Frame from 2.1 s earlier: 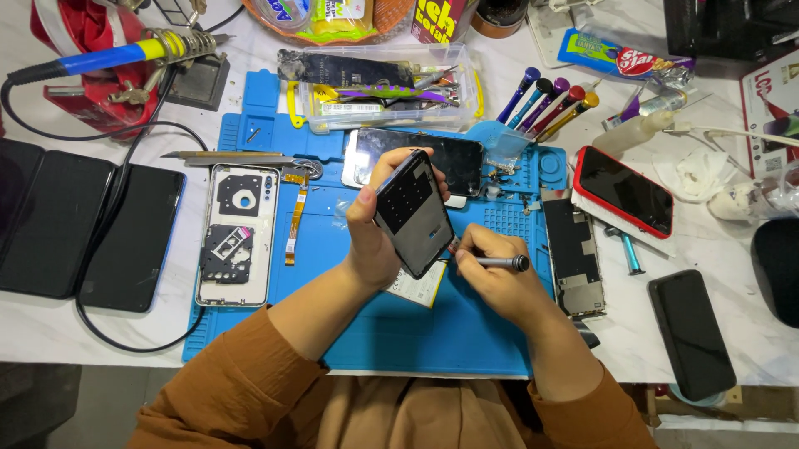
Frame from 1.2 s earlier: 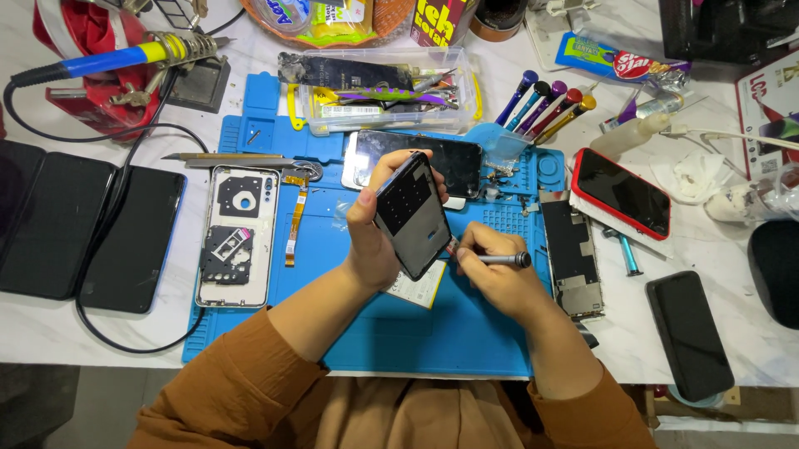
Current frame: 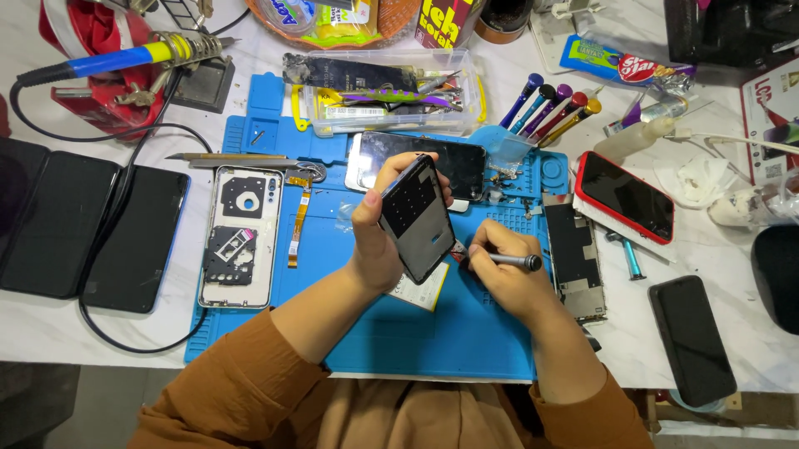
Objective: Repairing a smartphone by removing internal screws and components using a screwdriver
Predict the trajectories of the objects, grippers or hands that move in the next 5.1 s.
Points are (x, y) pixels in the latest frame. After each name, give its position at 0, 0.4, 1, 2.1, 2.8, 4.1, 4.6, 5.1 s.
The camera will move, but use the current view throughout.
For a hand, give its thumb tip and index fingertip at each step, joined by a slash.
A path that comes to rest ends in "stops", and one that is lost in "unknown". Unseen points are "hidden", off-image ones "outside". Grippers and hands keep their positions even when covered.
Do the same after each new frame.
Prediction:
black and gray phone midframe: (416, 218) (418, 220) (419, 219) (439, 252) (414, 230) (414, 227) (419, 229) (430, 237)
silver precision screwdriver: (502, 258) (498, 262) (484, 271) (504, 269) (507, 275) (505, 275) stops
left hand: (373, 189)/(431, 158) (372, 191)/(432, 157) (369, 185)/(432, 156) (389, 183)/(453, 185) (347, 172)/(419, 158) (349, 169)/(420, 154) (360, 170)/(428, 158) (376, 178)/(441, 173)
right hand: (475, 247)/(474, 259) (463, 256)/(464, 269) (451, 269)/(456, 284) (475, 240)/(477, 227) (480, 248)/(479, 244) (476, 248)/(478, 244) (474, 247)/(479, 241) (472, 241)/(475, 238)

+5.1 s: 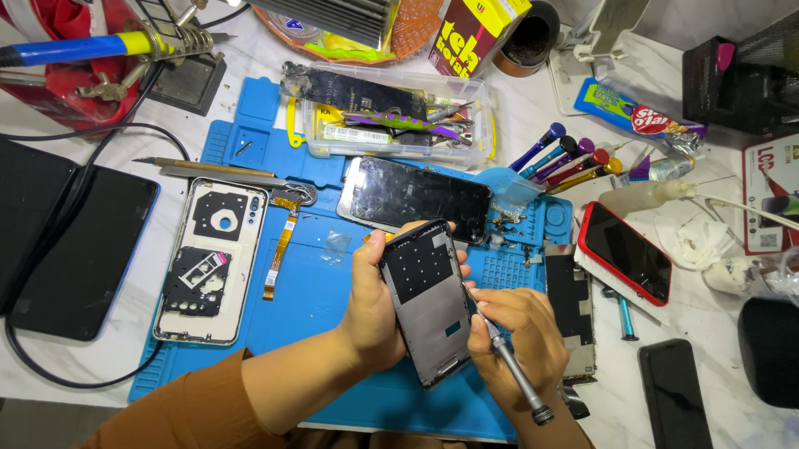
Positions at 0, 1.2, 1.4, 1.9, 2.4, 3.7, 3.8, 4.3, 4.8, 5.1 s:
black and gray phone midframe: (431, 303) (451, 346) (452, 348) (449, 344) (454, 349) (451, 345) (451, 346) (449, 361) (455, 371) (455, 372)
silver precision screwdriver: (508, 357) (525, 353) (527, 354) (519, 361) (504, 361) (489, 364) (488, 363) (504, 371) (559, 375) (559, 377)
left hand: (377, 230)/(449, 229) (431, 262)/(487, 281) (430, 256)/(492, 280) (426, 258)/(481, 279) (433, 269)/(480, 287) (443, 299)/(482, 299) (443, 299)/(482, 300) (432, 281)/(486, 304) (433, 268)/(507, 315) (433, 269)/(507, 318)
right hand: (477, 314)/(481, 311) (503, 314)/(510, 306) (504, 315)/(512, 309) (495, 318)/(501, 313) (485, 312)/(492, 309) (478, 312)/(484, 319) (478, 313)/(483, 318) (484, 326)/(492, 326) (529, 325)/(532, 325) (530, 329)/(534, 332)

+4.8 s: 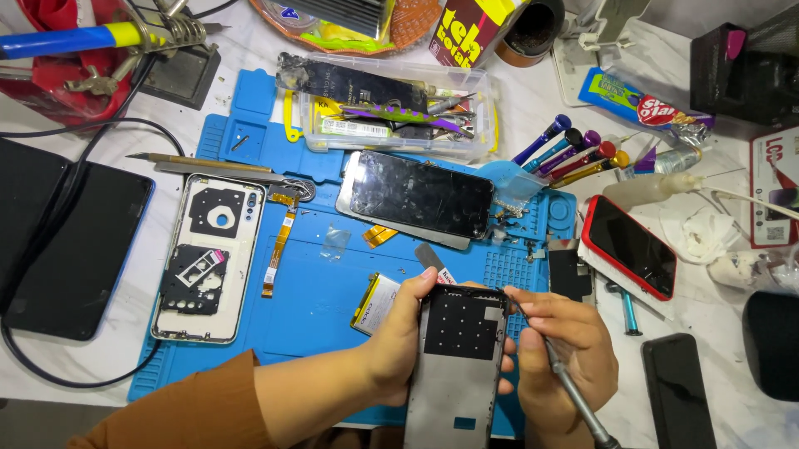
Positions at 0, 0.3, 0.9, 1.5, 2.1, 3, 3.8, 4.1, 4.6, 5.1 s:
silver precision screwdriver: (563, 377) (564, 378) (558, 380) (552, 381) (550, 379) (539, 372) (540, 378) (540, 381) (538, 381) (528, 374)
left hand: (434, 266)/(509, 314) (434, 267)/(510, 317) (439, 270)/(508, 312) (442, 269)/(508, 327) (442, 267)/(507, 316) (443, 266)/(494, 307) (439, 257)/(505, 312) (443, 263)/(501, 309) (447, 264)/(497, 313) (450, 269)/(508, 309)
right hand: (532, 325)/(536, 325) (534, 329)/(538, 333) (528, 327)/(534, 334) (520, 328)/(527, 333) (518, 327)/(520, 331) (498, 325)/(505, 323) (501, 335)/(508, 338) (498, 333)/(505, 339) (499, 333)/(502, 340) (486, 329)/(492, 330)

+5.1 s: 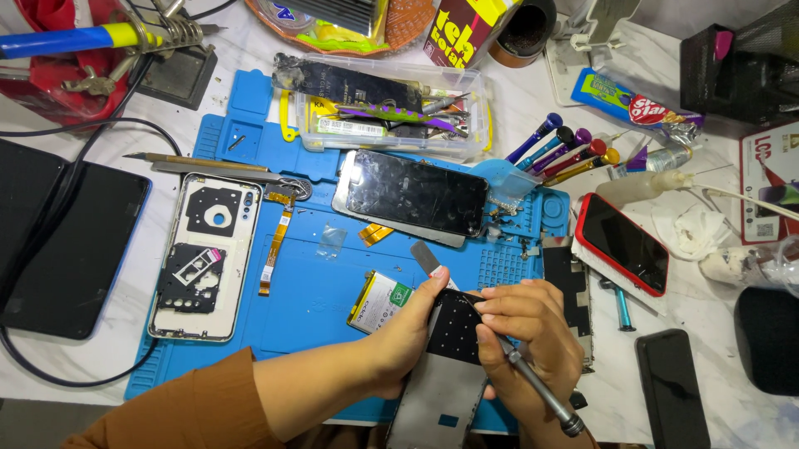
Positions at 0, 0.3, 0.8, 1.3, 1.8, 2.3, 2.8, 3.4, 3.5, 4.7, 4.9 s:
left hand: (446, 266)/(502, 305) (446, 266)/(493, 318) (446, 266)/(492, 325) (449, 262)/(508, 295) (445, 263)/(498, 340) (445, 265)/(491, 333) (446, 263)/(486, 336) (448, 267)/(498, 333) (448, 268)/(493, 332) (449, 266)/(495, 343) (452, 268)/(496, 350)

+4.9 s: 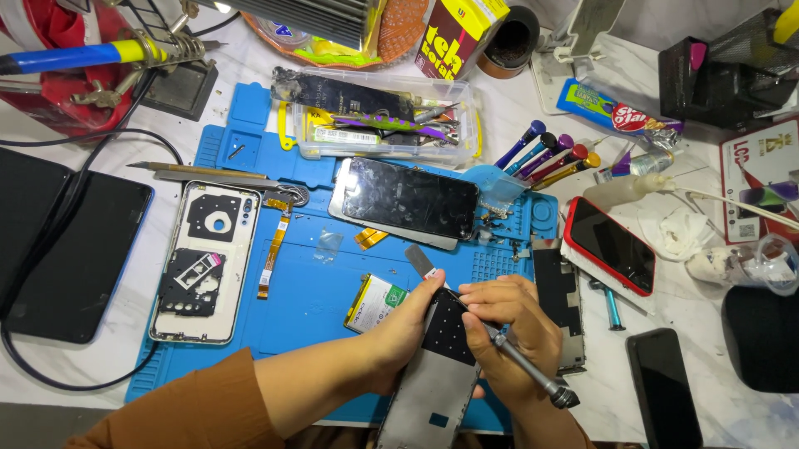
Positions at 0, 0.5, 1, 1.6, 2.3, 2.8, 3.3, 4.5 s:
black and gray phone midframe: (434, 372) (431, 379) (428, 374) (429, 332) (411, 296) (413, 296) (413, 300) (409, 281)
silver precision screwdriver: (513, 352) (512, 356) (494, 375) (459, 395) (445, 414) (464, 408) (474, 391) (465, 391)
left hand: (443, 269)/(487, 347) (449, 272)/(496, 351) (445, 270)/(469, 337) (401, 232)/(464, 277) (368, 202)/(446, 256) (372, 201)/(448, 260) (377, 204)/(452, 266) (356, 196)/(432, 212)
right hand: (467, 313)/(472, 313) (464, 327)/(471, 327) (446, 344)/(452, 351) (413, 370)/(418, 377) (395, 396)/(406, 405) (405, 394)/(411, 394) (442, 386)/(437, 348) (417, 385)/(427, 377)

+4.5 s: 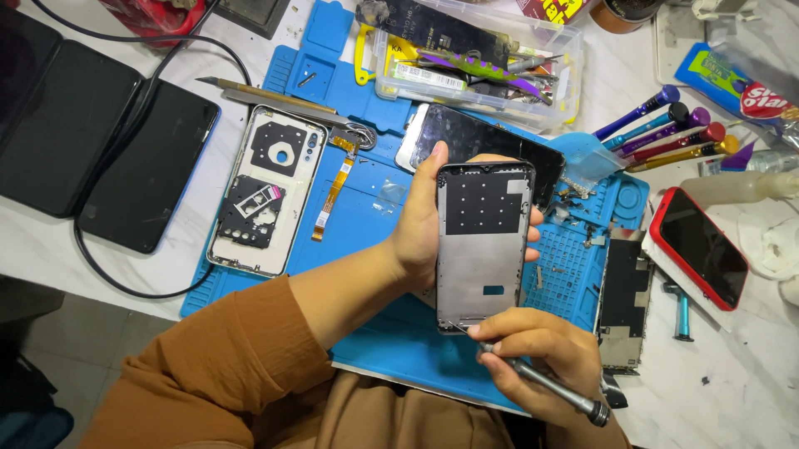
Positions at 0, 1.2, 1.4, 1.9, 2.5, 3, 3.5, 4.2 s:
silver precision screwdriver: (536, 377) (513, 370) stops
right hand: (480, 359)/(493, 354) (462, 348)/(475, 347) (462, 351)/(473, 353) stops

